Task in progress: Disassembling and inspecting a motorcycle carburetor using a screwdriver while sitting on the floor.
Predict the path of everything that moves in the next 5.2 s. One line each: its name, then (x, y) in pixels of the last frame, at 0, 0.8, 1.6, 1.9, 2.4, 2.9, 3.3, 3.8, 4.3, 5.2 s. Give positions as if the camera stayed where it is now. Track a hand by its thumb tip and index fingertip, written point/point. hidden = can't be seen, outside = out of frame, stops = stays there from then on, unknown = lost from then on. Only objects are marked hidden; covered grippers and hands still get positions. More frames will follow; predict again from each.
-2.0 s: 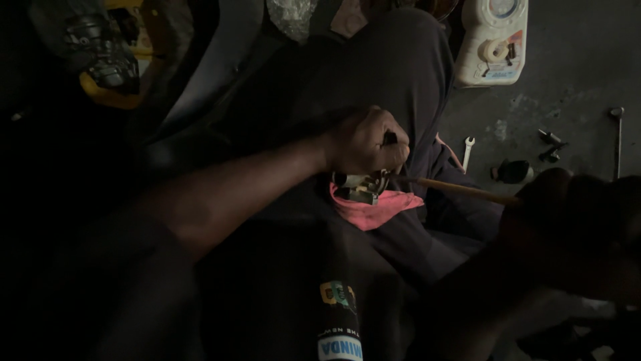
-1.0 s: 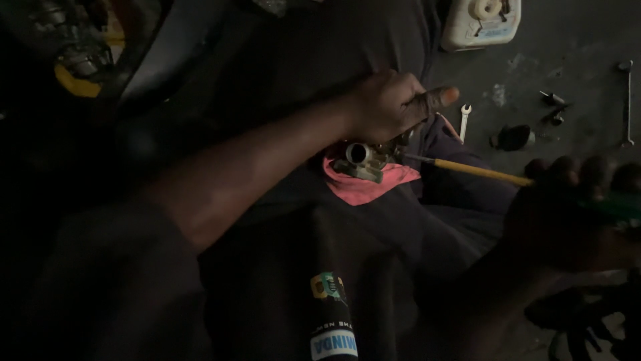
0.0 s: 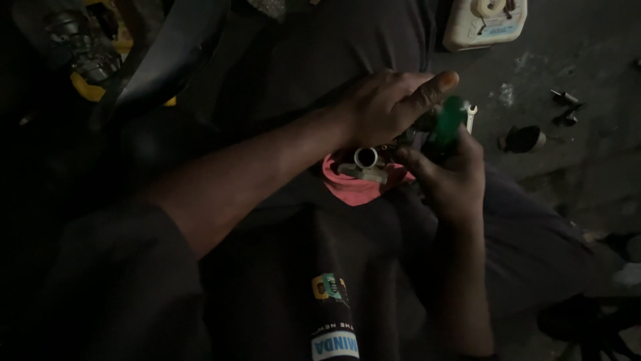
metal carburetor body: (377, 158) (483, 128) (453, 89) (457, 94) (456, 96) (457, 90) (460, 90) (464, 68) outside outside
green-handled screwdriver with yellow shaft: (443, 142) (528, 145) (498, 132) (533, 132) (526, 140) (519, 139) (518, 130) (530, 118) (388, 121) (455, 143)
left hand: (442, 85)/(428, 115) (413, 144)/(379, 144) (460, 93)/(483, 57) (454, 110)/(487, 63) (456, 107)/(487, 62) (457, 100)/(485, 57) (456, 101)/(487, 54) (452, 49)/(467, 68) outside/(430, 7) outside
right hand: (406, 147)/(419, 113) (511, 141)/(502, 117) (487, 116)/(512, 99) (527, 113)/(510, 125) (516, 120)/(511, 120) (511, 115)/(503, 111) (507, 113)/(498, 108) (523, 123)/(533, 100) (394, 130)/(396, 108) (529, 166)/(507, 157)

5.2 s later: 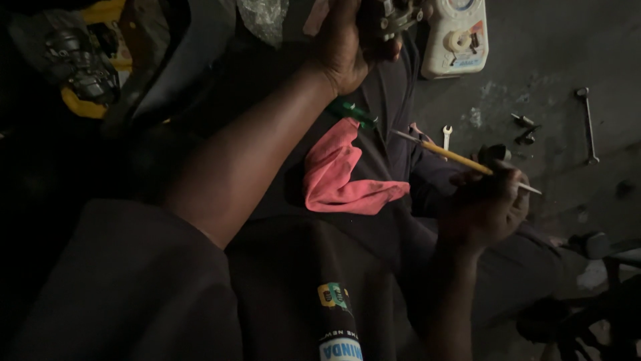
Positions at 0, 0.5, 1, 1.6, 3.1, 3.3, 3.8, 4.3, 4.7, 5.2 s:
metal carburetor body: (397, 16) (397, 18) (400, 17) (411, 64) (372, 169) (369, 173) (370, 170) (370, 169) (373, 167) (367, 167)
green-handled screwdriver with yellow shaft: (451, 156) (401, 149) (376, 131) (448, 160) (509, 201) (509, 195) (505, 197) (506, 199) (509, 205) (501, 189)
left hand: outside/(394, 9) outside/(398, 10) outside/(397, 12) (392, 61)/(425, 17) (376, 161)/(378, 156) (374, 162)/(379, 157) (375, 161)/(377, 156) stops
right hand: (519, 177)/(498, 168) (452, 181)/(450, 182) (437, 171)/(435, 172) (464, 207)/(464, 206) (457, 182)/(447, 177) (452, 179)/(440, 181) (451, 178)/(441, 172) stops

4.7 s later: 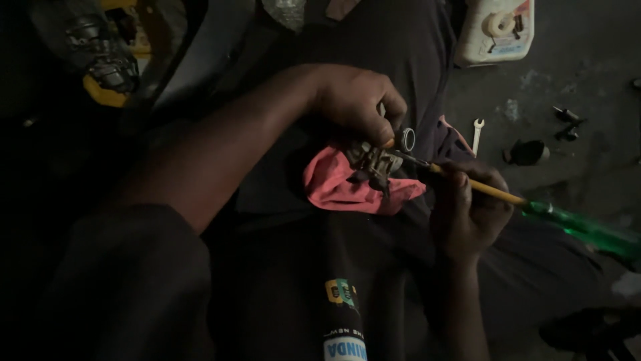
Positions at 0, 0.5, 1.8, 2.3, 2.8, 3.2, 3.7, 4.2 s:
green-handled screwdriver with yellow shaft: (521, 203) (513, 186) (493, 261) (480, 251) (484, 243) (567, 256) (491, 250) (495, 245)
left hand: (382, 146)/(384, 143) (382, 147)/(382, 145) (414, 122)/(396, 131) (411, 119)/(386, 137) (410, 125)/(372, 136) (408, 131)/(381, 140) (413, 131)/(384, 139) (409, 130)/(374, 139)
right hand: (460, 171)/(451, 167) (459, 168)/(451, 164) (432, 202)/(445, 199) (421, 182)/(431, 183) (425, 185)/(429, 181) (488, 199)/(500, 201) (433, 192)/(439, 188) (426, 180)/(429, 170)

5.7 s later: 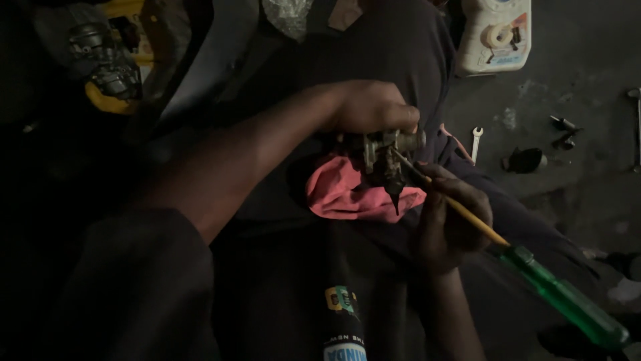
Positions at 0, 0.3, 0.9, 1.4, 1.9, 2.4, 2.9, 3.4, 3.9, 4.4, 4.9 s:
green-handled screwdriver with yellow shaft: (504, 244) (486, 254) (495, 258) (494, 256) (475, 265) (459, 263) (454, 270) (453, 263) (453, 266) (446, 269) (546, 269)
left hand: (413, 120)/(405, 138) (413, 122)/(401, 146) (413, 124)/(402, 144) (416, 127)/(387, 147) (415, 131)/(381, 147) (415, 125)/(381, 143) (415, 122)/(382, 141) (417, 125)/(382, 144) (417, 123)/(384, 142) (415, 120)/(381, 137) (415, 126)/(401, 142)
right hand: (437, 186)/(443, 182) (425, 189)/(429, 186) (436, 191)/(437, 190) (438, 183)/(437, 186) (431, 187)/(430, 184) (423, 184)/(421, 184) (419, 187)/(416, 186) (419, 180)/(417, 177) (419, 182)/(417, 178) (415, 184)/(411, 183) (483, 214)/(486, 200)

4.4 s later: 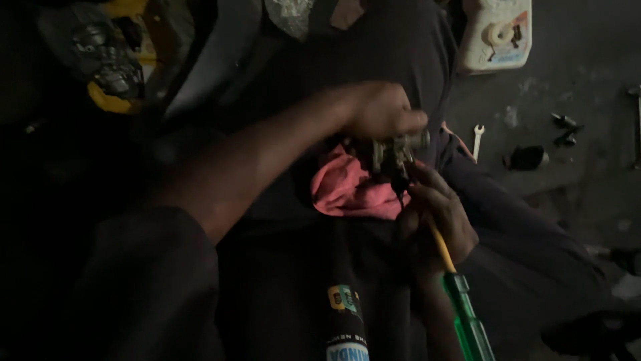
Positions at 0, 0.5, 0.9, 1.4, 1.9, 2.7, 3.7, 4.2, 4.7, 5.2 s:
metal carburetor body: (396, 152) (390, 157) (388, 162) (387, 168) (389, 165) (392, 160) (398, 154) stops
green-handled screwdriver with yellow shaft: (451, 271) (553, 272) (539, 254) (496, 266) (509, 238) (516, 226) (481, 266) (459, 261) (470, 250) (453, 258)
left hand: (420, 120)/(385, 137) (420, 125)/(405, 141) (416, 136)/(390, 146) (402, 162)/(404, 151) (407, 150)/(399, 158) (420, 136)/(397, 150) (419, 129)/(399, 143) (422, 126)/(388, 143) stops
right hand: (420, 184)/(416, 184) (488, 215)/(491, 201) (459, 202)/(468, 199) (433, 206)/(437, 199) (443, 192)/(442, 179) (444, 186)/(443, 175) (427, 195)/(425, 182) (413, 190)/(417, 177) stops

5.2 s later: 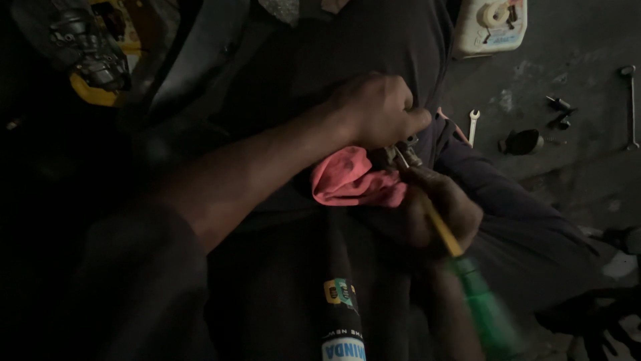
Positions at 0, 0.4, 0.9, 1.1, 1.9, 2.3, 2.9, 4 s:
metal carburetor body: (399, 149) (400, 152) (399, 152) (395, 153) (401, 157) (397, 153) (486, 262) (394, 169)
green-handled screwdriver with yellow shaft: (458, 254) (456, 255) (466, 250) (469, 250) (467, 262) (501, 269) (550, 254) (502, 266)
left hand: (425, 115)/(387, 134) (425, 117)/(390, 134) (423, 121)/(387, 135) (422, 122)/(386, 136) (425, 128)/(386, 139) (428, 115)/(388, 134) (530, 212)/(477, 237) (402, 141)/(385, 159)
right hand: (416, 184)/(420, 170) (418, 183)/(417, 170) (422, 180)/(421, 171) (421, 189)/(417, 177) (428, 188)/(424, 180) (449, 195)/(448, 187) (521, 197)/(513, 189) (432, 209)/(435, 198)

